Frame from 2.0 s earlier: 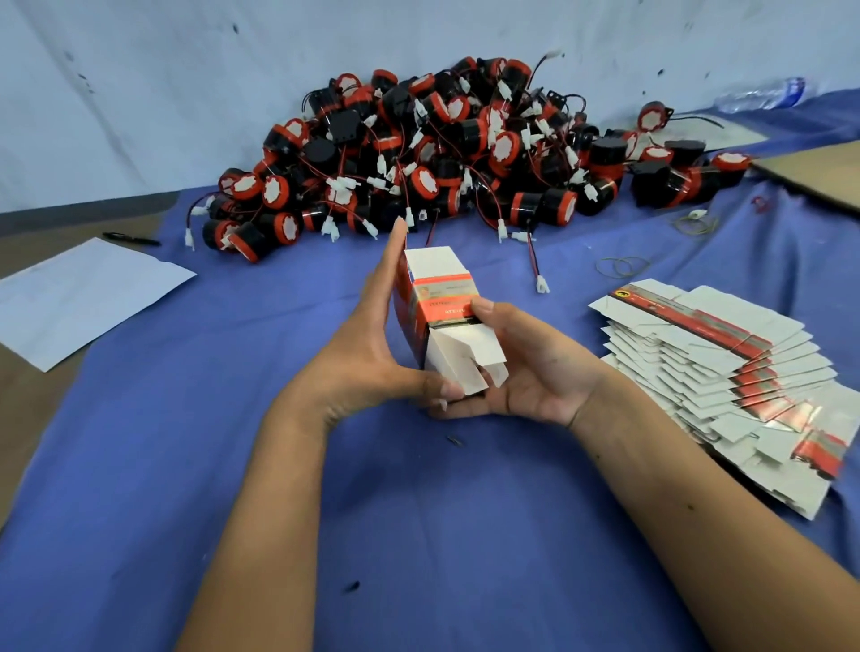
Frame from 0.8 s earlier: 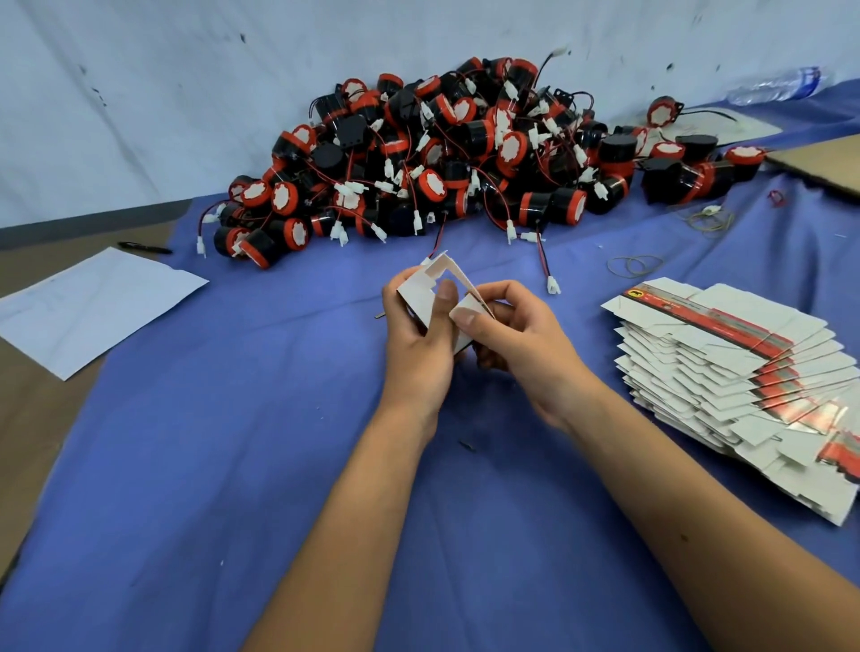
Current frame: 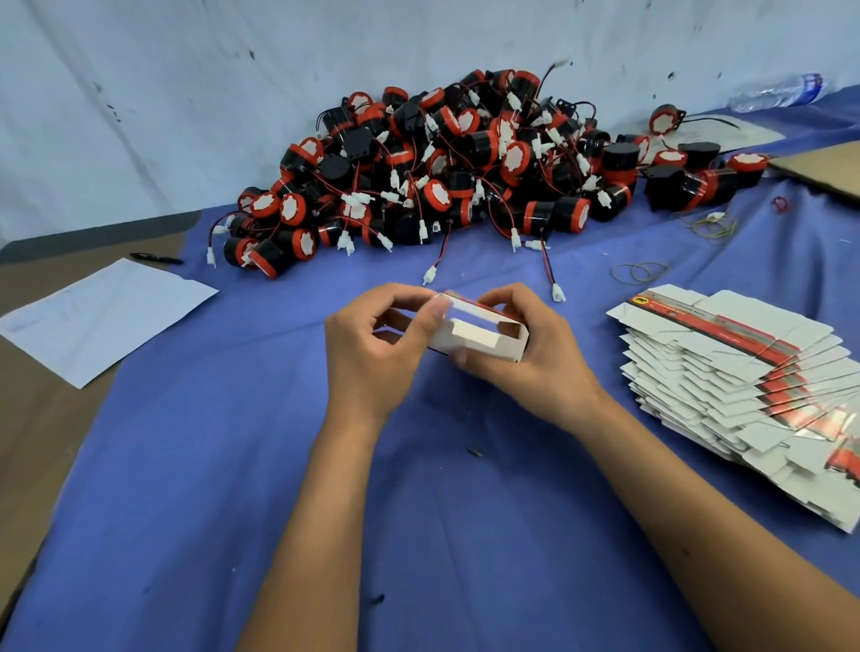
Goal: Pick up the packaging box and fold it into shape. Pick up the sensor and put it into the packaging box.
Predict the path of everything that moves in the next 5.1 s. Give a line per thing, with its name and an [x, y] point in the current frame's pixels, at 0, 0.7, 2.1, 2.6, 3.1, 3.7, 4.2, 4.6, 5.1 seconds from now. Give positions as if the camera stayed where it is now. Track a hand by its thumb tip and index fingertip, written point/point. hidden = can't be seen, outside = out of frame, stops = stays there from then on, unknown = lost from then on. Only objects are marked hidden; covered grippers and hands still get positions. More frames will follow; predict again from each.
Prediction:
red and white packaging box: [476, 331] [428, 329] [461, 331] [465, 332] [457, 318] [377, 310] [381, 314] [425, 345] [423, 330]
black and red wired sensor: [539, 218] [539, 218] [539, 218] [539, 218] [539, 218] [472, 307] [461, 323] [399, 268] [423, 314]
left hand: [432, 291]/[436, 300] [429, 312]/[418, 280] [421, 288]/[449, 263] [422, 293]/[454, 273] [450, 309]/[437, 314] [356, 299]/[320, 286] [345, 317]/[308, 286] [402, 326]/[395, 303] [391, 314]/[390, 279]
right hand: [455, 352]/[480, 311] [466, 348]/[447, 299] [454, 325]/[450, 319] [467, 335]/[453, 306] [475, 363]/[457, 355] [506, 383]/[489, 384] [440, 351]/[465, 301] [351, 276]/[392, 254] [423, 329]/[413, 295]

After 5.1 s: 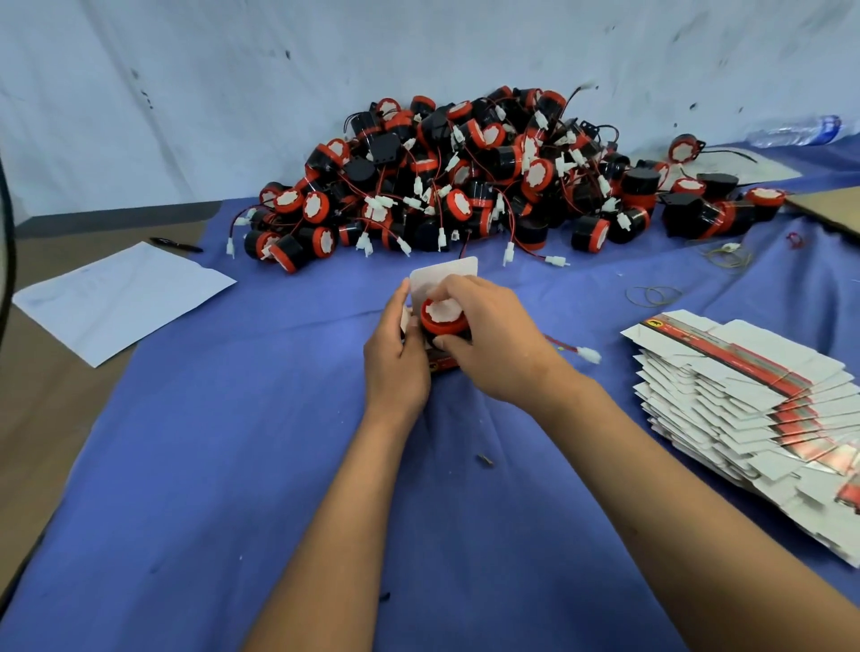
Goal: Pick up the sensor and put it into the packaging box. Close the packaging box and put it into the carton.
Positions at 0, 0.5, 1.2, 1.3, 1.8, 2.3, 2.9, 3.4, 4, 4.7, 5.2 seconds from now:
red and white packaging box: [439, 336] [446, 315] [468, 344] [473, 336] [481, 333] [484, 325] [491, 339] [487, 330] [496, 357] [479, 350] [483, 356]
black and red wired sensor: [443, 320] hidden hidden hidden hidden hidden hidden [485, 334] [491, 362] hidden hidden
left hand: [410, 317]/[411, 283] [416, 310]/[419, 282] [480, 329]/[465, 330] [477, 328]/[466, 333] [475, 330]/[471, 335] [464, 333]/[468, 336] [499, 365]/[477, 337] [486, 365]/[476, 331] [472, 343]/[470, 335] [485, 362]/[473, 331] [480, 382]/[469, 313]
right hand: [442, 335]/[435, 301] [445, 330]/[443, 337] [491, 313]/[477, 317] [501, 327]/[481, 326] [498, 317]/[489, 329] [460, 320]/[469, 347] [478, 330]/[482, 341] [482, 349]/[481, 369] [512, 330]/[499, 313] [484, 374]/[485, 346] [491, 333]/[481, 319]

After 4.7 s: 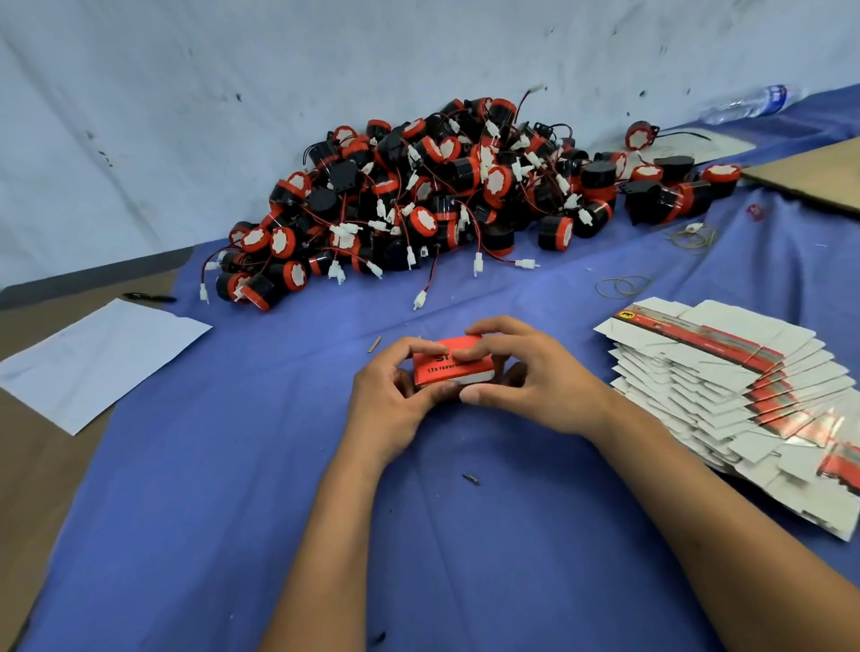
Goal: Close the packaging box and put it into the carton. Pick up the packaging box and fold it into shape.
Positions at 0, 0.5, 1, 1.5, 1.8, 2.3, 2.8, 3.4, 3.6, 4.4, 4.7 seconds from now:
red and white packaging box: [453, 367] [458, 373] [455, 370] [459, 357] [456, 351] [682, 281] hidden hidden hidden hidden hidden
red and white packaging box: [704, 340] [704, 340] [704, 340] [704, 340] [704, 340] [704, 340] [704, 340] [680, 329] [674, 321] [471, 380] [471, 358]
left hand: [461, 378]/[445, 349] [460, 399]/[439, 331] [464, 398]/[431, 324] [439, 367]/[440, 351] [444, 380]/[444, 376] [669, 239]/[663, 259] unknown
right hand: [460, 391]/[458, 362] [460, 350]/[451, 336] [461, 368]/[451, 353] [479, 351]/[478, 359] [494, 398]/[476, 393] [681, 303]/[694, 246] unknown

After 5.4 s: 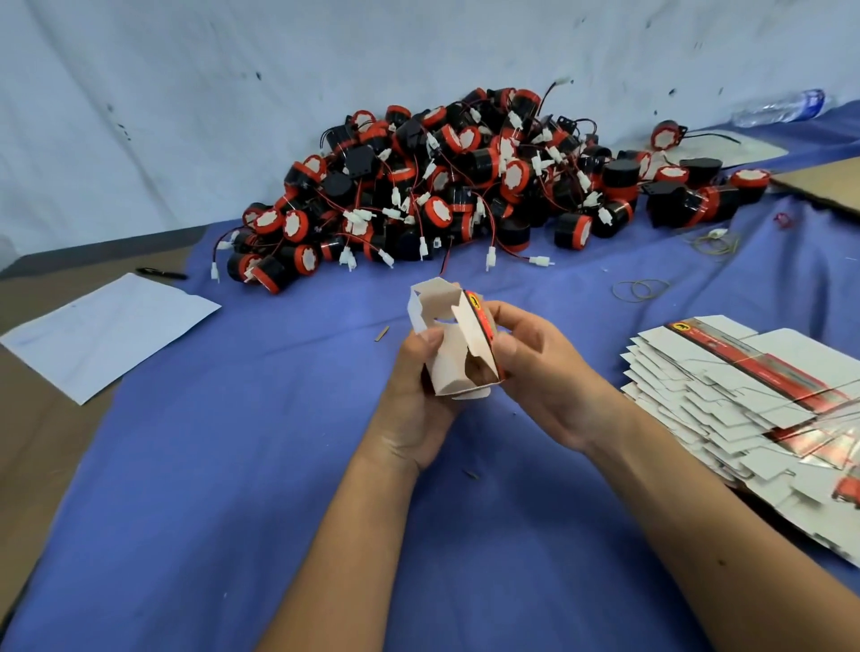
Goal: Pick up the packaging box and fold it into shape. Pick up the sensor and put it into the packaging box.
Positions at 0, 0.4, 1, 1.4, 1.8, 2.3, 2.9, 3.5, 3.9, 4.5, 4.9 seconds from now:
red and white packaging box: [456, 341] [444, 338] [454, 342] [440, 342] [464, 350] [477, 354] [437, 332] [415, 337] [413, 336] [407, 336] [424, 338]
black and red wired sensor: [461, 200] [461, 200] [461, 200] [461, 200] [461, 200] [461, 200] [461, 200] [461, 200] [460, 194] [490, 336] [498, 320]
left hand: [449, 329]/[484, 310] [453, 336]/[452, 302] [433, 309]/[450, 308] [415, 309]/[436, 311] [413, 302]/[453, 281] [443, 307]/[467, 281] [410, 316]/[412, 316] [370, 324]/[380, 328] [370, 325]/[378, 328] [363, 327]/[364, 330] [383, 328]/[387, 331]
right hand: [473, 337]/[448, 323] [443, 391]/[442, 313] [440, 378]/[457, 324] [447, 364]/[448, 324] [462, 346]/[457, 327] [467, 355]/[453, 317] [450, 375]/[435, 372] [478, 287]/[483, 256] [478, 289]/[469, 265] [573, 311]/[576, 261] [491, 323]/[514, 299]

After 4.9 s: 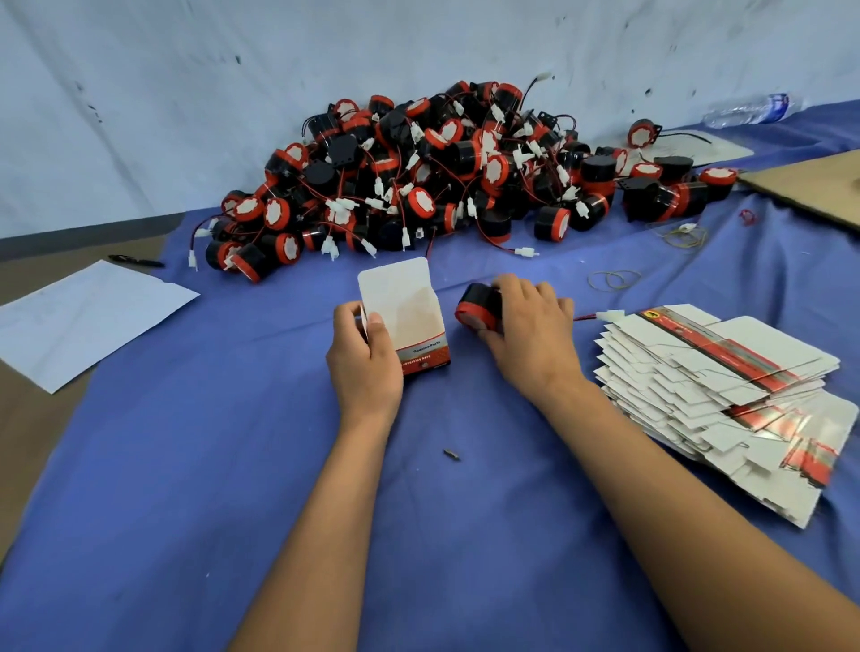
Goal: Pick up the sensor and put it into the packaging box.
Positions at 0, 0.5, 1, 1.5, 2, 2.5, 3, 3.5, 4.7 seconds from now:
red and white packaging box: [407, 325] [460, 370] [455, 347] [474, 335] [463, 330] stops
black and red wired sensor: [480, 308] [427, 296] [460, 334] [469, 336] [465, 331] hidden hidden hidden hidden
left hand: [367, 315]/[370, 318] [438, 328]/[452, 319] [421, 312]/[440, 331] [462, 325]/[450, 319] [480, 327]/[455, 331] [480, 330]/[461, 321] [468, 332]/[462, 324] [474, 345]/[466, 329] [487, 373]/[461, 332]
right hand: [473, 310]/[495, 288] [412, 335]/[432, 288] [467, 349]/[442, 294] [524, 316]/[546, 294] [505, 333]/[501, 333] [486, 314]/[474, 314] [476, 323]/[460, 326] [457, 316]/[456, 310] [469, 343]/[453, 334]

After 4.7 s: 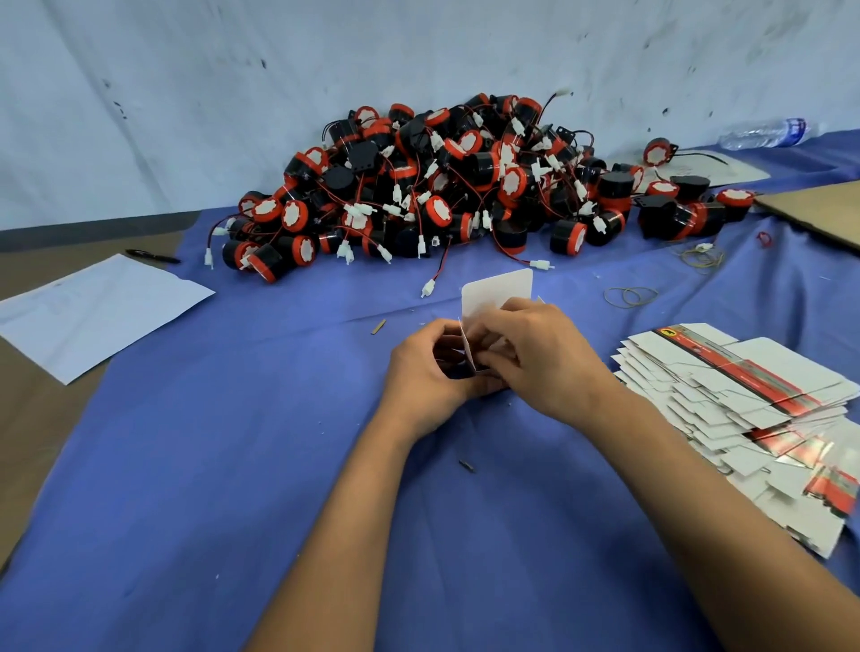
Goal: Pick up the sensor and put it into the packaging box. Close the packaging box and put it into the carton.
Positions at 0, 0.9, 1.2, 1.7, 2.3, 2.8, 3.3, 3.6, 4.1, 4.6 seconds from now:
red and white packaging box: [484, 344] [486, 350] [485, 357] [472, 364] stops
left hand: [503, 384]/[478, 342] [473, 387]/[459, 347] [453, 344]/[458, 338] [443, 371]/[460, 340] [461, 373]/[465, 335] [461, 393]/[453, 325] [447, 366]/[448, 334] [442, 369]/[451, 334] [436, 367]/[450, 337] [444, 386]/[453, 354]
right hand: [486, 354]/[471, 344] [537, 277]/[529, 281] [500, 336]/[493, 311] [476, 376]/[469, 349] [467, 373]/[470, 348] [475, 343]/[470, 329] [478, 350]/[478, 348] [474, 345]/[474, 329] [471, 362]/[471, 341] [478, 364]/[469, 352]

